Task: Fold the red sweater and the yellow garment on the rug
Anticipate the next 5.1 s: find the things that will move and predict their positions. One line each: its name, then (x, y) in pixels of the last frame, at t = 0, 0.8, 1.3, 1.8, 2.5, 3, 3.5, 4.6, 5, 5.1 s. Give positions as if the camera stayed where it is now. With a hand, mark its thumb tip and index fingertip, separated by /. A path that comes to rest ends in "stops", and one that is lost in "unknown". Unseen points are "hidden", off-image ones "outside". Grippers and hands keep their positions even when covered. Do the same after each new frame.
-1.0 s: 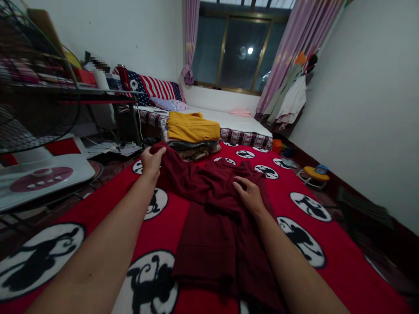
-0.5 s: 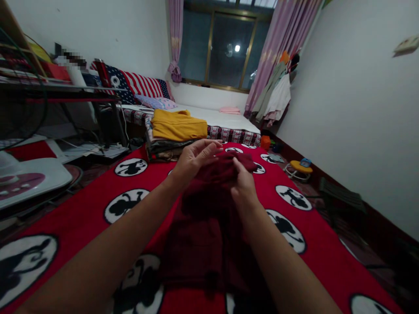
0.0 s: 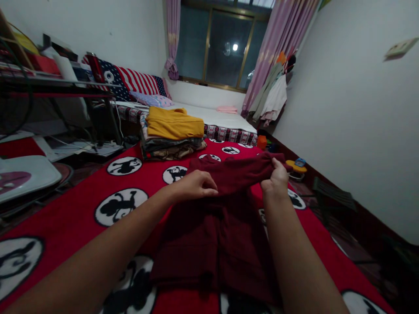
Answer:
left hand: (217, 194)/(218, 195) (211, 191)/(213, 179) (208, 183)/(206, 173) (199, 198)/(201, 183) (217, 186)/(220, 180) (218, 188)/(218, 176) (193, 157)/(187, 154) (221, 181)/(219, 172) stops
right hand: (271, 156)/(268, 156) (274, 160)/(282, 160) (266, 161)/(274, 162) (260, 156)/(265, 158) (232, 178)/(237, 172) (218, 183)/(217, 173) (218, 183)/(218, 173) (249, 179)/(247, 175) (254, 171)/(252, 167) (251, 171)/(249, 167)

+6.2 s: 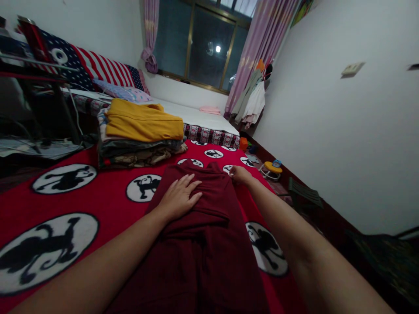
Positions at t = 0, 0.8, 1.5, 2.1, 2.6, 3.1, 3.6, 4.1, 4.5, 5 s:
dark red sweater: (200, 231) (200, 230) (197, 243) (198, 242) (197, 179) (206, 184) (206, 186) (205, 186) (205, 188) (200, 184)
right hand: (230, 176)/(230, 175) (220, 186)/(219, 177) (260, 273)/(246, 240) (226, 257)/(211, 248) (225, 175)/(228, 174) (222, 176)/(222, 172) (231, 200)/(231, 196) (240, 199)/(239, 199) (212, 179)/(213, 171) (211, 180)/(212, 173)

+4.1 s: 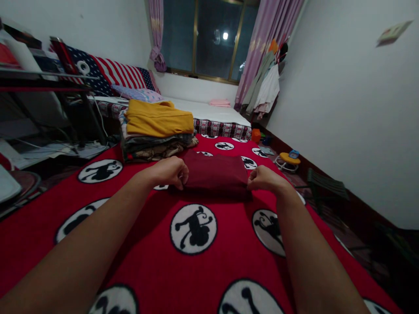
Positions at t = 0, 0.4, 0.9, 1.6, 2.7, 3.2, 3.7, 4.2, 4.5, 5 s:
dark red sweater: (216, 175) (216, 177) (212, 175) (213, 178) (221, 182) (221, 182) (220, 182) (219, 182) (211, 182) (215, 181)
left hand: (181, 189)/(183, 186) (206, 177)/(209, 172) (204, 172)/(200, 163) (193, 159)/(182, 148) (217, 176)/(214, 179) (214, 176)/(212, 164) (215, 179)/(214, 167) (207, 170)/(201, 157) (190, 168)/(182, 157) (197, 171)/(213, 156)
right hand: (251, 188)/(250, 188) (223, 169)/(223, 161) (221, 170)/(222, 164) (235, 166)/(236, 164) (236, 165)/(234, 162) (232, 168)/(233, 164) (235, 163)/(234, 165) (242, 159)/(241, 155) (229, 169)/(234, 159) (223, 169)/(228, 146)

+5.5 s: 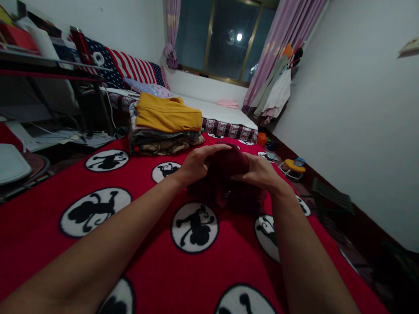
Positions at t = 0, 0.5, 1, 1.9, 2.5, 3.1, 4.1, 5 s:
dark red sweater: (224, 179) (228, 178) (252, 137) (227, 185) (226, 188) (230, 187) (232, 173) (265, 133)
left hand: (210, 163)/(230, 149) (191, 152)/(185, 145) (188, 156)/(183, 147) (208, 168)/(207, 157) (212, 173)/(207, 177) (211, 175)/(210, 170) (227, 165)/(229, 161) (202, 168)/(205, 165)
right hand: (232, 176)/(235, 159) (237, 164)/(238, 158) (270, 132)/(275, 133) (253, 191)/(253, 186) (217, 170)/(217, 165) (254, 184)/(266, 188) (221, 191)/(232, 168) (270, 125)/(280, 125)

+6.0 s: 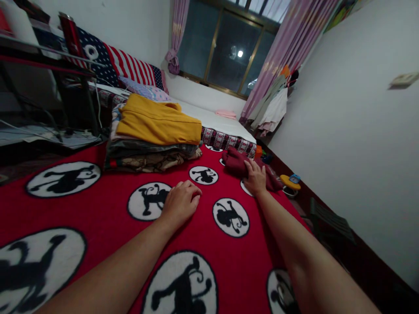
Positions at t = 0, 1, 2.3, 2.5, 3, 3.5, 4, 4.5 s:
dark red sweater: (247, 168) (258, 179) stops
left hand: (198, 195)/(201, 196) (197, 195)/(200, 194) (209, 211)/(208, 188) (209, 206)/(208, 188) (203, 192)/(201, 187) (205, 192)/(200, 188) (200, 186)/(198, 189) (190, 178)/(190, 186)
right hand: (242, 175)/(244, 160) (203, 194)/(212, 184) (180, 218)/(189, 189) (180, 218)/(188, 190) (176, 221)/(185, 191) (178, 221)/(184, 194) (176, 222)/(183, 193) (174, 223)/(174, 196)

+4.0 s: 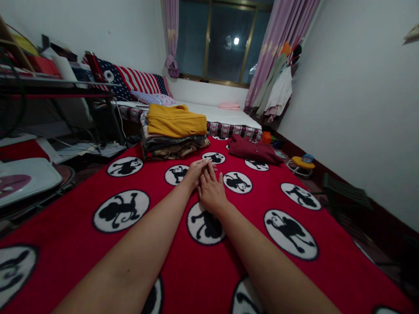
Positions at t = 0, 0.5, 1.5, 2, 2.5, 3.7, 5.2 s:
left hand: (211, 161)/(210, 163) (203, 157)/(204, 163) (215, 173)/(219, 159) (216, 174)/(219, 160) (215, 174)/(219, 160) (214, 169)/(204, 152) (217, 172)/(208, 154)
right hand: (198, 185)/(200, 168) (197, 186)/(194, 171) (219, 176)/(219, 161) (219, 177)/(219, 161) (219, 178)/(220, 162) (222, 171)/(239, 159) (224, 174)/(238, 159)

